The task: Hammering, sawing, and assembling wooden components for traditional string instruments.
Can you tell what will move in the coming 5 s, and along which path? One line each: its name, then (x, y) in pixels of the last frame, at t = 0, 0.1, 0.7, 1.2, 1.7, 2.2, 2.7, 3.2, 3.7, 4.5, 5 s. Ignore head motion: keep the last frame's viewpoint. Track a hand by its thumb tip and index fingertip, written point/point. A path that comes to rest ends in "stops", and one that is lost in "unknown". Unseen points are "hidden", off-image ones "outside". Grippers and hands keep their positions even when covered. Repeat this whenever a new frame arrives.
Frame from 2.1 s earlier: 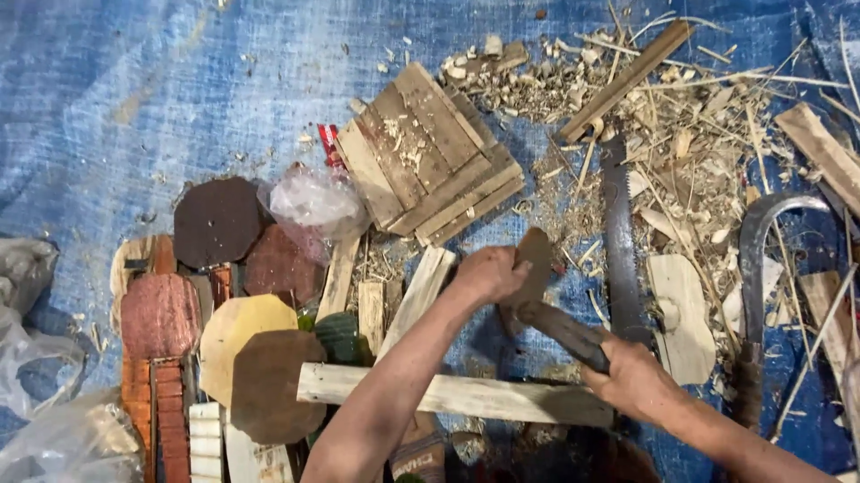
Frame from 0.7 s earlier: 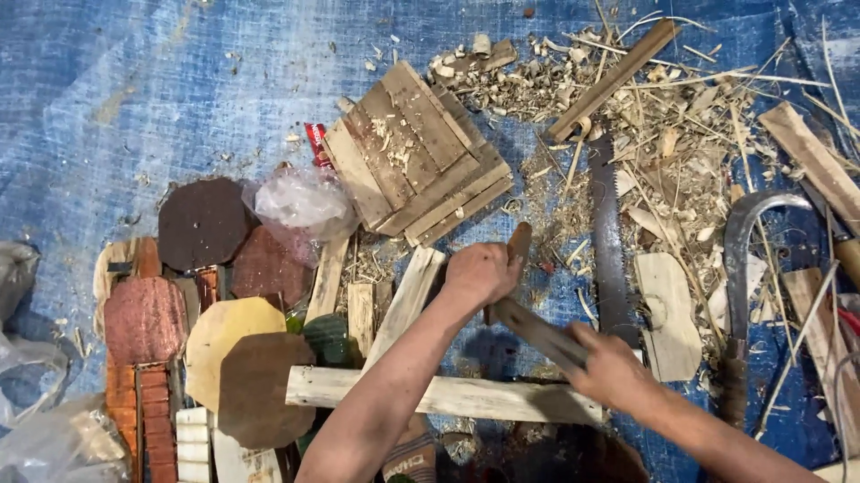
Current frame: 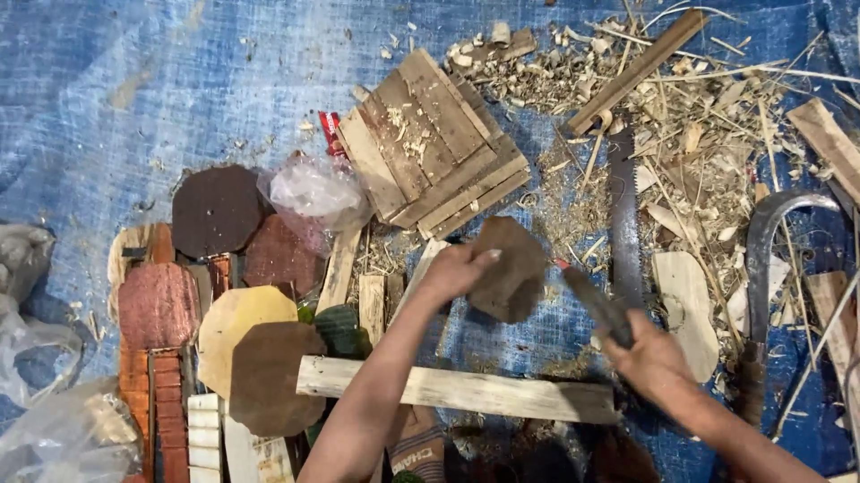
brown octagonal wooden plate with nails: (508, 270) (512, 269) (530, 307) (555, 304) (826, 399) hidden outside outside outside outside hidden
dark-handled hammer: (607, 315) (639, 302) (670, 285) stops
long pale wooden slat: (410, 295) (410, 295) (410, 295) (376, 378) outside hidden outside hidden hidden hidden hidden
left hand: (491, 256)/(485, 270) (479, 261)/(477, 271) (476, 298)/(480, 309) (426, 328)/(417, 286) (424, 440)/(461, 370) outside outside outside outside outside outside
right hand: (639, 320)/(627, 315) (630, 317)/(652, 316) (587, 304)/(574, 280) (606, 302)/(601, 292) outside unknown

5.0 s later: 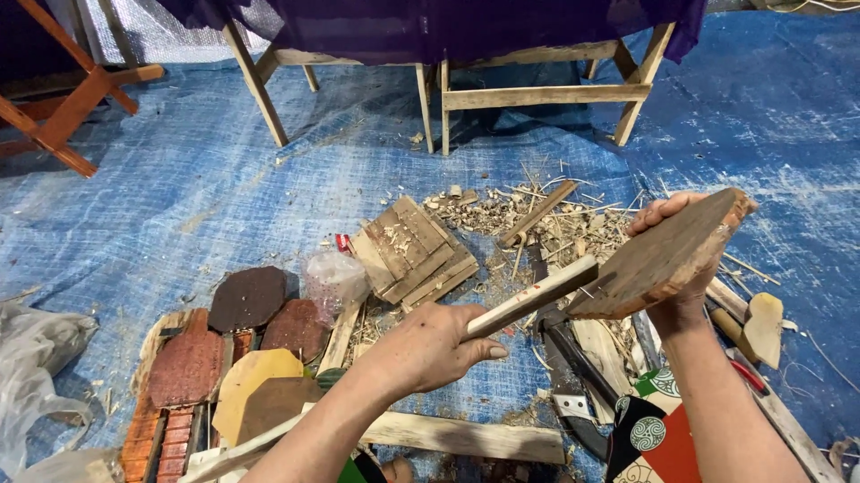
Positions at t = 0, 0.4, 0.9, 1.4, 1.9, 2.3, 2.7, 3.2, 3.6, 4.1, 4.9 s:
brown octagonal wooden plate with nails: (660, 255) (656, 253) (574, 253) (502, 283) (502, 275) (561, 223) (591, 245) (526, 310) (527, 301) (532, 310) (491, 292)
long pale wooden slat: (403, 365) (395, 367) (363, 364) (329, 389) (339, 403) (405, 368) (479, 400) (493, 458) (461, 458) (475, 474) (504, 449)
left hand: (499, 357)/(489, 341) (499, 359)/(486, 346) (467, 351)/(464, 333) (416, 368)/(401, 357) (423, 379)/(411, 357) (476, 328)/(475, 316) (565, 334)/(543, 321) (534, 367)/(525, 356) (489, 348)/(475, 352) (531, 363)/(512, 339) (534, 368)/(502, 332)
right hand: (713, 220)/(673, 211) (715, 213)/(663, 218) (612, 184)/(590, 215) (530, 246)/(534, 258) (536, 235)/(544, 238) (609, 189)/(614, 179) (634, 198)/(646, 177) (548, 269)/(559, 235) (544, 303)/(572, 282) (548, 313)/(608, 240) (522, 329)/(527, 306)

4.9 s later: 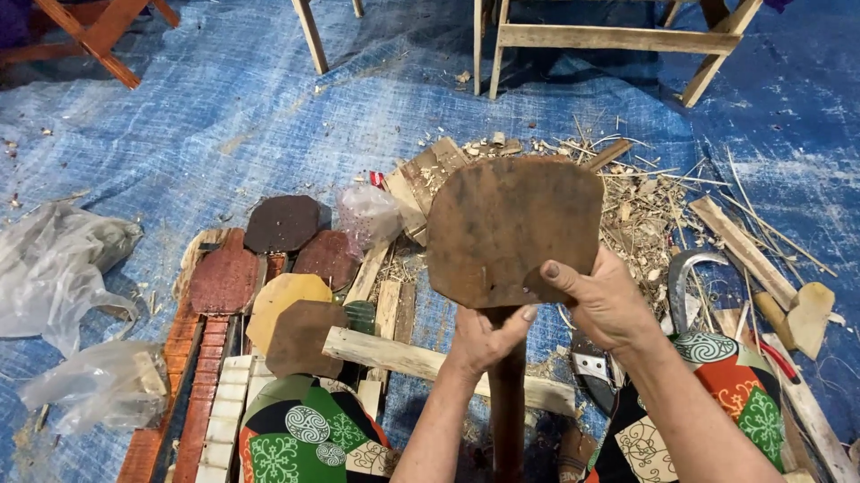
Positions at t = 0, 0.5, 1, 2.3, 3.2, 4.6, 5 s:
brown octagonal wooden plate with nails: (515, 231) (518, 240) (518, 239) (515, 238) (510, 238) (530, 226) (552, 213)
left hand: (546, 307)/(519, 272) (517, 298)/(495, 271) (507, 300)/(493, 280) (494, 299)/(491, 290) (496, 296)/(495, 285) (528, 302)/(518, 296) (523, 296)/(521, 291)
right hand: (541, 266)/(549, 246) (542, 275)/(558, 248) (548, 281)/(563, 253) (535, 295)/(539, 265) (535, 286)/(541, 261) (544, 278)/(556, 260) (560, 275)/(568, 244)

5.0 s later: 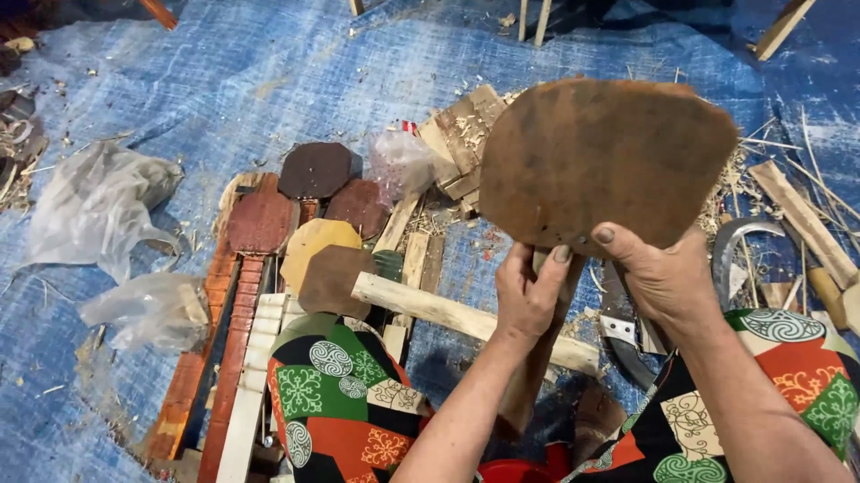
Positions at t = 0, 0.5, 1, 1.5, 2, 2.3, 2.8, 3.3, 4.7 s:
brown octagonal wooden plate with nails: (605, 166) (678, 72) (567, 213) (545, 224) (547, 219) (546, 212) (547, 217) (548, 215) (542, 229)
dark-handled hammer: hidden (656, 298) (656, 298) (627, 265) (630, 266) (581, 262) (559, 258) (564, 247) (571, 266)
long pale wooden slat: (540, 329) (522, 241) (446, 283) (451, 282) (460, 277) (461, 270) (454, 279) (455, 277) (456, 289)
left hand: (563, 256)/(560, 251) (607, 135)/(602, 146) (535, 226)/(521, 241) (525, 236)/(511, 247) (527, 226)/(510, 240) (531, 217)/(508, 233) (524, 226)/(515, 243) (528, 226)/(516, 238) (512, 228)/(509, 231)
right hand: (608, 234)/(619, 202) (743, 140)/(715, 111) (706, 199)/(709, 195) (620, 270)/(640, 262) (624, 276)/(635, 274) (575, 273)/(581, 274) (557, 268)/(560, 265) (562, 253)/(561, 255) (572, 270)/(573, 274)

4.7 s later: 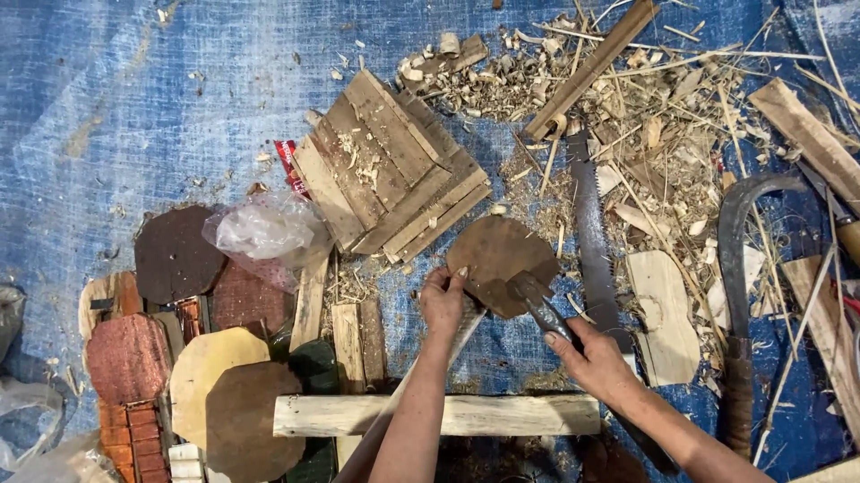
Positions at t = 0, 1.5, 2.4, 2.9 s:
brown octagonal wooden plate with nails: (501, 264) (510, 267) (544, 310) outside
dark-handled hammer: (550, 319) (532, 312) (687, 408) outside
long pale wooden slat: (407, 393) (403, 412) outside outside
left hand: (462, 275)/(459, 276) (489, 333)/(450, 305) (485, 427)/(459, 389) outside
right hand: (552, 341)/(554, 336) (530, 326)/(530, 321) (658, 388)/(661, 350) outside

